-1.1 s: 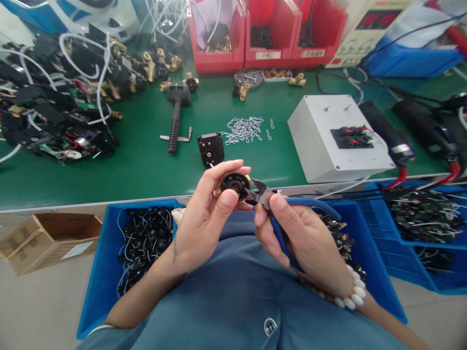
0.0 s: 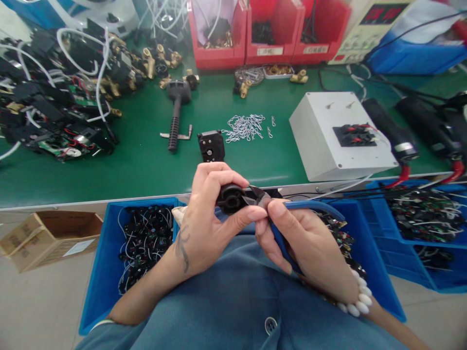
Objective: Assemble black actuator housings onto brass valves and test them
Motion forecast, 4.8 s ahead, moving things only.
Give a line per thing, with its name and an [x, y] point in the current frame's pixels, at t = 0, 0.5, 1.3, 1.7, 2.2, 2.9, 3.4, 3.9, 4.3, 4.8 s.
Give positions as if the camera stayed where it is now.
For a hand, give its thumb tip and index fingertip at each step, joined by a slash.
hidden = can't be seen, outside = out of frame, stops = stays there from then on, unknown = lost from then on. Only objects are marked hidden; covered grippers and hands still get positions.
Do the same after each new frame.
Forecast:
brass valve with black collar: [231, 198] [240, 190] [241, 188] [255, 210] [242, 207] [248, 200] [256, 191] [286, 217] [261, 192] [235, 178]
black actuator housing: [212, 146] [212, 146] [212, 146] [213, 150] [218, 150] [243, 166] [249, 156] [276, 175] [247, 166] [223, 160]
blue-handled cutting pliers: [283, 211] [260, 174] [269, 163] stops
left hand: [267, 207]/[247, 186] [260, 203]/[255, 177] [267, 192]/[257, 184] [213, 137]/[207, 147] [205, 134]/[222, 136] [239, 169]/[240, 127] [260, 205]/[244, 143] [290, 231]/[278, 163] [264, 202]/[242, 159] [238, 185]/[216, 153]
right hand: [269, 194]/[259, 237] [249, 178]/[249, 184] [239, 216]/[234, 181] [240, 227]/[242, 194] [246, 216]/[239, 191] [248, 207]/[241, 180] [276, 179]/[259, 169] [330, 151]/[282, 151] [280, 142]/[265, 144] [250, 136]/[250, 137]

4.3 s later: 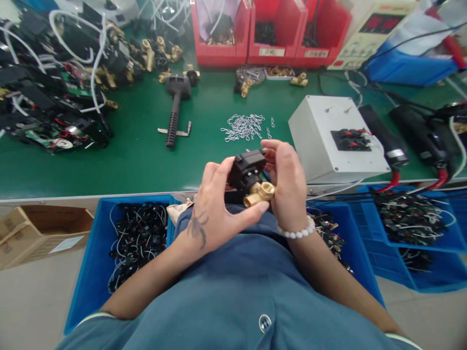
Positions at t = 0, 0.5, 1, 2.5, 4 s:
brass valve with black collar: [259, 192] [234, 177] [238, 187] [237, 182] [241, 180]
black actuator housing: [247, 165] [222, 158] [227, 164] [226, 163] [231, 161]
silver retaining clip: hidden hidden [243, 143] [231, 167] [238, 164]
left hand: [263, 202]/[241, 157] [236, 184]/[215, 151] [242, 195]/[222, 153] [240, 190]/[227, 150] [243, 187]/[234, 148]
right hand: [281, 142]/[265, 143] [249, 135]/[249, 136] [250, 137]/[243, 139] [258, 172]/[266, 148] unknown

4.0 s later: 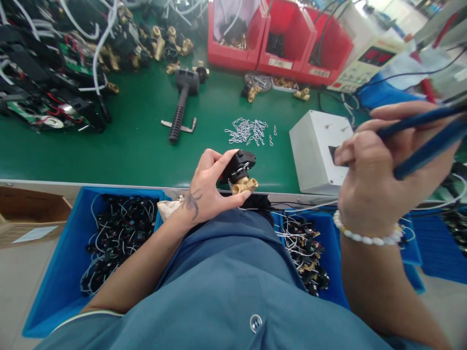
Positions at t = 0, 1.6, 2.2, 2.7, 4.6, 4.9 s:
blue-handled cutting pliers: hidden [455, 132] [282, 164] hidden [351, 142] [322, 161]

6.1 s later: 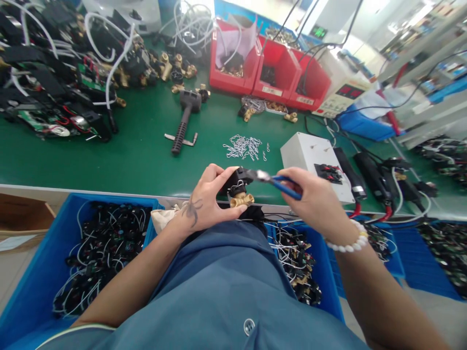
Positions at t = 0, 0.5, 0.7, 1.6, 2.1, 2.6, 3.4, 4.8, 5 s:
blue-handled cutting pliers: [276, 181] [351, 152] [273, 182] [301, 170] [258, 183] [255, 184] [315, 178] [357, 163] [265, 191]
left hand: [243, 204]/[242, 168] [243, 204]/[242, 168] [243, 204]/[241, 168] [244, 205]/[243, 168] [247, 207]/[244, 172] [249, 207]/[248, 175] [248, 205]/[241, 174] [244, 200]/[233, 187] [244, 201]/[233, 187]
right hand: [281, 186]/[278, 183] [294, 171]/[290, 169] [281, 187]/[276, 183] [281, 183]/[276, 180] [247, 189]/[244, 180] [249, 191]/[245, 185] [289, 184]/[285, 178] [304, 175]/[301, 169] [281, 186]/[273, 182]

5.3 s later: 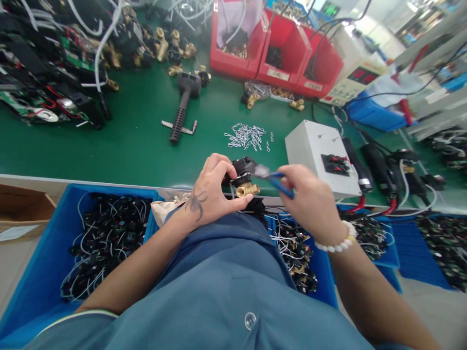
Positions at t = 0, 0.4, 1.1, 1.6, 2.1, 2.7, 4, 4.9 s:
blue-handled cutting pliers: [273, 178] [268, 183] [269, 183] [282, 171] [362, 152] [270, 182] [369, 156] [265, 182]
right hand: [293, 176]/[287, 172] [287, 182]/[279, 178] [288, 177]/[279, 174] [294, 173]/[287, 169] [310, 162]/[302, 154] [284, 178]/[274, 175] [309, 161]/[304, 155] [284, 180]/[274, 177]

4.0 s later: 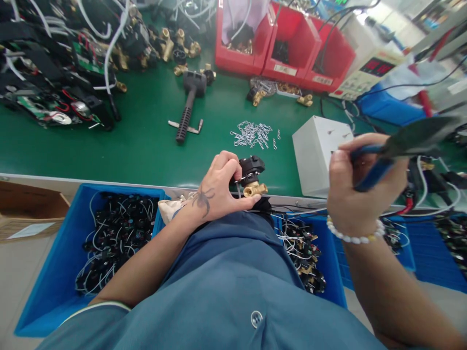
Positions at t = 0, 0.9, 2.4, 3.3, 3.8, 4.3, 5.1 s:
brass valve with black collar: [254, 189] [256, 189] [254, 192] [277, 209] [281, 213] [272, 225] [279, 244]
black actuator housing: [250, 167] [252, 166] [250, 168] [276, 178] [278, 176] [270, 190] [283, 208]
blue-handled cutting pliers: [387, 154] [273, 182] [273, 183] hidden hidden [279, 171] [279, 171]
silver retaining clip: [250, 176] [248, 179] [246, 179] [275, 192] [275, 195] [268, 209] hidden
left hand: [254, 195]/[239, 182] [255, 195]/[238, 183] [254, 196]/[237, 184] [270, 202]/[271, 195] [272, 191]/[265, 165] [272, 179]/[269, 182] [291, 232]/[279, 190]
right hand: [320, 160]/[315, 154] [293, 180]/[282, 177] [288, 184]/[278, 180] [285, 190]/[280, 158] [289, 189]/[280, 159] [336, 120]/[337, 111] [328, 126]/[325, 126]

